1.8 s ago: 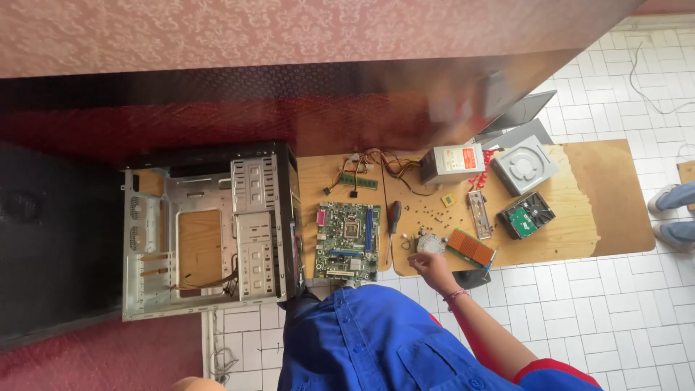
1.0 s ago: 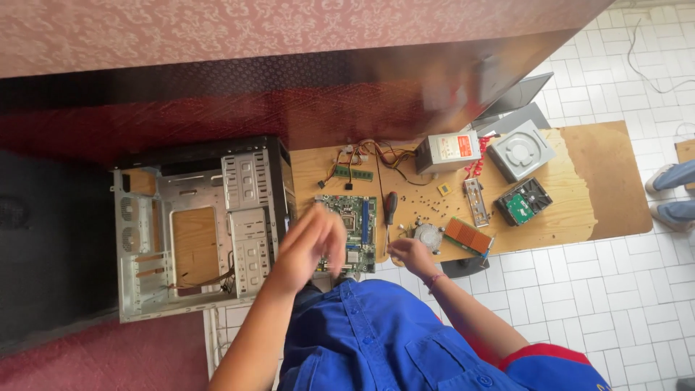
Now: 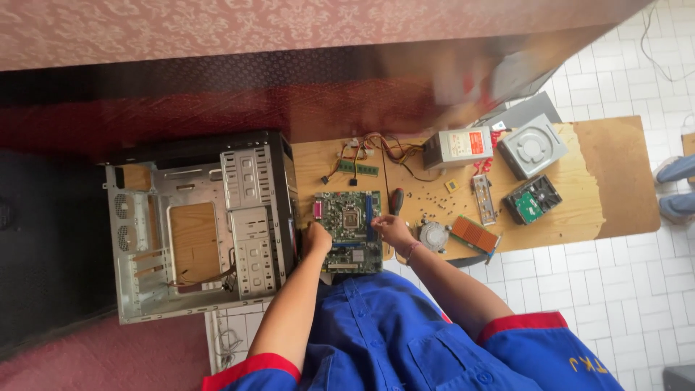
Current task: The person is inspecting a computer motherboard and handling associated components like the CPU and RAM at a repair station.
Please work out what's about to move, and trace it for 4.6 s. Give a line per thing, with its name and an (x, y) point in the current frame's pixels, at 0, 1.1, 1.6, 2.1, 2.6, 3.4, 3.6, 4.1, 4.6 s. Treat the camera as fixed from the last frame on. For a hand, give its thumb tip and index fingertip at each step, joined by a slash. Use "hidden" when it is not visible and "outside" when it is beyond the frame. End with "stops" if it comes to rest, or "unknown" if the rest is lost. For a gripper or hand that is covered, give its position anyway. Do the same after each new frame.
green motherboard: (347, 232) (369, 216) (368, 215) (309, 227) (280, 225) (340, 216) (333, 217) (315, 214) (299, 224)
silver coin cell battery: hidden hidden (431, 196) (379, 219) (368, 241) (404, 219) (384, 237) (316, 272) (305, 269)
left hand: (324, 235)/(315, 230) (332, 219)/(320, 214) (311, 264)/(299, 202) (247, 246)/(240, 209) (214, 248)/(212, 200) (293, 244)/(273, 208) (290, 242)/(269, 204) (272, 234)/(261, 195) (263, 246)/(255, 202)
right hand: (370, 224)/(372, 223) (402, 205)/(407, 195) (433, 206)/(437, 191) (374, 220)/(377, 211) (372, 249)/(377, 237) (407, 229)/(412, 211) (389, 245)/(388, 229) (326, 272)/(323, 269) (314, 272)/(309, 268)

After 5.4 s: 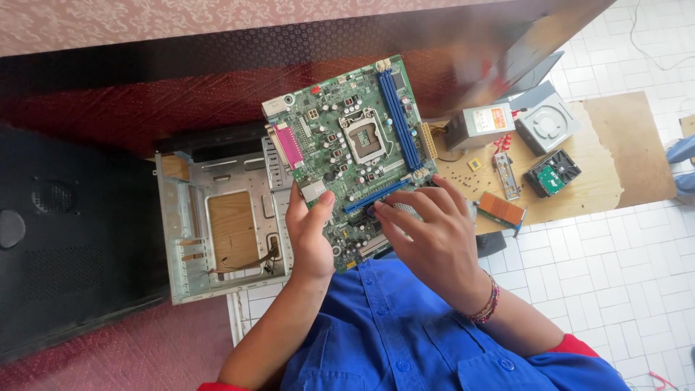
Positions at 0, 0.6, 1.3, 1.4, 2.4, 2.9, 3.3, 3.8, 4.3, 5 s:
green motherboard: (353, 165) (358, 167) (358, 165) (358, 164) (361, 152) (361, 149) (366, 145) stops
silver coin cell battery: (374, 209) (378, 216) (378, 210) (378, 209) (385, 205) (389, 203) (390, 203) (387, 205) (383, 209) (379, 212)
left hand: (330, 194)/(314, 158) (336, 195)/(315, 159) (342, 195)/(322, 160) (343, 194)/(321, 159) (339, 207)/(318, 176) (343, 215)/(320, 186) (351, 221)/(332, 197) (344, 209)/(325, 180) (319, 205)/(304, 171) (312, 208)/(288, 169)
right hand: (378, 210)/(378, 207) (384, 211)/(387, 207) (381, 204)/(390, 201) (381, 205)/(388, 202) (386, 206)/(391, 199) (397, 200)/(400, 193) (393, 201)/(403, 191) (393, 201)/(401, 197) (428, 205)/(427, 203) (424, 216)/(445, 189)

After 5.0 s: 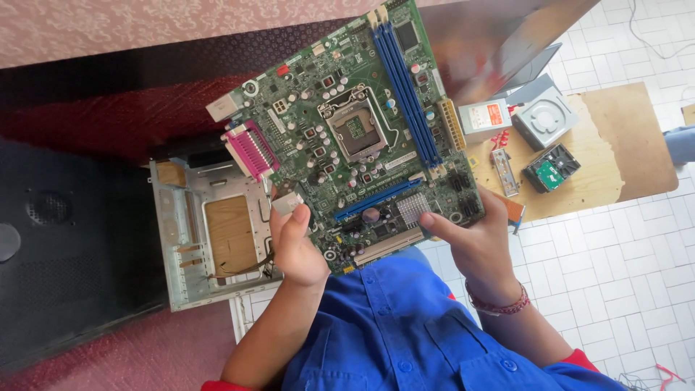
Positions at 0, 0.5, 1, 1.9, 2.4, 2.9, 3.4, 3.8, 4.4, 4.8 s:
green motherboard: (352, 147) (347, 146) (353, 148) (357, 143) (338, 138) (329, 138) (333, 151) (331, 155) (350, 166) (354, 168)
silver coin cell battery: (370, 215) (375, 217) (382, 220) (374, 212) (351, 211) (348, 212) (356, 225) (353, 225) (365, 233) (366, 233)
left hand: (303, 213)/(278, 174) (312, 218)/(275, 181) (327, 237)/(297, 207) (291, 202)/(285, 174) (276, 194)/(270, 161) (260, 200)/(253, 168) (272, 213)/(271, 188) (276, 212)/(251, 184) (303, 220)/(275, 202) (309, 218)/(281, 198)
right hand: (414, 219)/(435, 191) (420, 213)/(433, 183) (426, 216)/(448, 213) (434, 225)/(440, 183) (468, 234)/(453, 211) (468, 217)/(455, 190) (427, 196)/(462, 125) (420, 197)/(441, 132) (397, 173)/(417, 132) (399, 170)/(417, 140)

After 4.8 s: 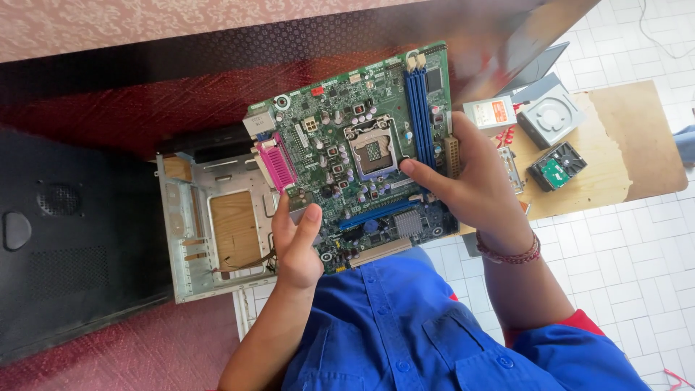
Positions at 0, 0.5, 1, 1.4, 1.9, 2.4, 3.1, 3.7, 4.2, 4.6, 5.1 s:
green motherboard: (358, 161) (363, 162) (372, 168) (379, 175) (382, 184) (384, 189) (388, 195) stops
silver coin cell battery: (370, 226) (374, 225) (378, 227) (381, 232) (386, 239) stops
left hand: (314, 211)/(287, 192) (323, 215)/(322, 205) (323, 209)/(314, 184) (331, 216)/(306, 193) (337, 215)/(331, 213) (330, 207)/(309, 193) (336, 208)/(315, 193) (339, 206)/(318, 192) stops
right hand: (403, 162)/(422, 132) (406, 159)/(427, 142) (412, 156)/(444, 84) (430, 121)/(457, 85) (428, 108)/(466, 97) (422, 124)/(464, 93) (423, 120)/(443, 106) (422, 105)/(423, 100) (410, 133)/(421, 94) (414, 123)/(429, 112) (417, 121)/(429, 110)

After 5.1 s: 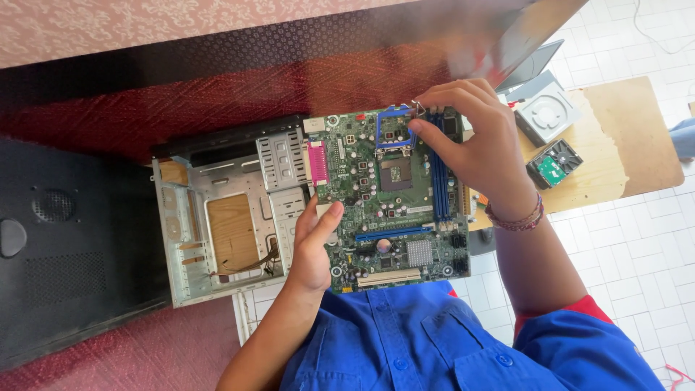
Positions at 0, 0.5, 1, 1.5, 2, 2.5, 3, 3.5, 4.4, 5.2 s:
green motherboard: (387, 199) (383, 196) (376, 179) (358, 165) (332, 152) (368, 145) (398, 134) (399, 148) (369, 186) (335, 207)
silver coin cell battery: (383, 245) (382, 245) (376, 237) (368, 221) (351, 204) (390, 196) (421, 177) (415, 194) (380, 229) (344, 252)
square CPU chip: hidden hidden (473, 159) (473, 159) (473, 159) (473, 159) (476, 158) (479, 157) (498, 107) (356, 203)
left hand: (337, 207)/(315, 196) (332, 206)/(325, 188) (324, 201)/(301, 188) (309, 189)/(288, 177) (277, 195)/(276, 177) (321, 178)/(310, 162) (361, 149)/(323, 162) (359, 166)/(323, 177) (323, 197)/(300, 198) (285, 224)/(269, 218)
right hand: (411, 122)/(422, 110) (430, 116)/(433, 96) (404, 274)/(416, 276) (531, 205)/(525, 202) (491, 148)/(491, 144) (465, 172)/(477, 165) (464, 166)/(476, 165) (469, 167)/(476, 167) (508, 129)/(500, 85) (379, 236)/(412, 187)

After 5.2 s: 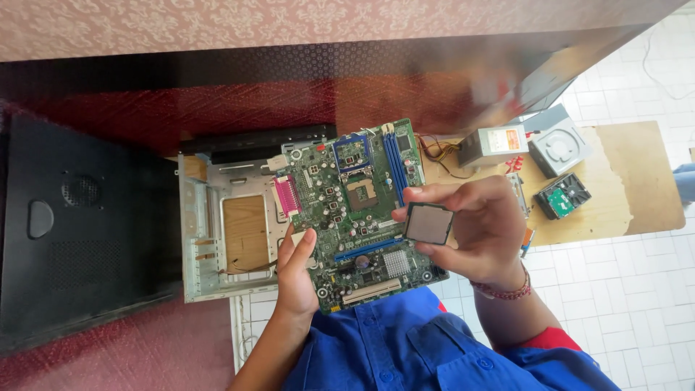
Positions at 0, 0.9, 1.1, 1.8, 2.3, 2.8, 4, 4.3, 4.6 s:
green motherboard: (358, 217) (401, 209) (405, 208) (411, 211) (418, 210) (427, 215) (432, 223) stops
silver coin cell battery: (363, 262) (409, 247) (414, 247) (421, 251) (427, 253) (433, 260) (439, 267) stops
square CPU chip: (429, 224) (453, 176) (467, 180) (482, 189) (517, 171) (536, 192) (580, 224) (583, 231) (589, 234)
left hand: (312, 229)/(290, 222) (367, 208)/(331, 211) (370, 210)/(333, 214) (376, 223)/(342, 224) (380, 226)/(346, 223) (388, 233)/(354, 228) (392, 241)/(362, 225) unknown
right hand: (415, 252)/(454, 209) (452, 201)/(439, 163) (461, 208)/(446, 168) (475, 212)/(462, 177) (492, 197)/(486, 158) (495, 206)/(505, 176) (512, 242)/(531, 197) (519, 251)/(524, 204) (527, 260)/(523, 205)

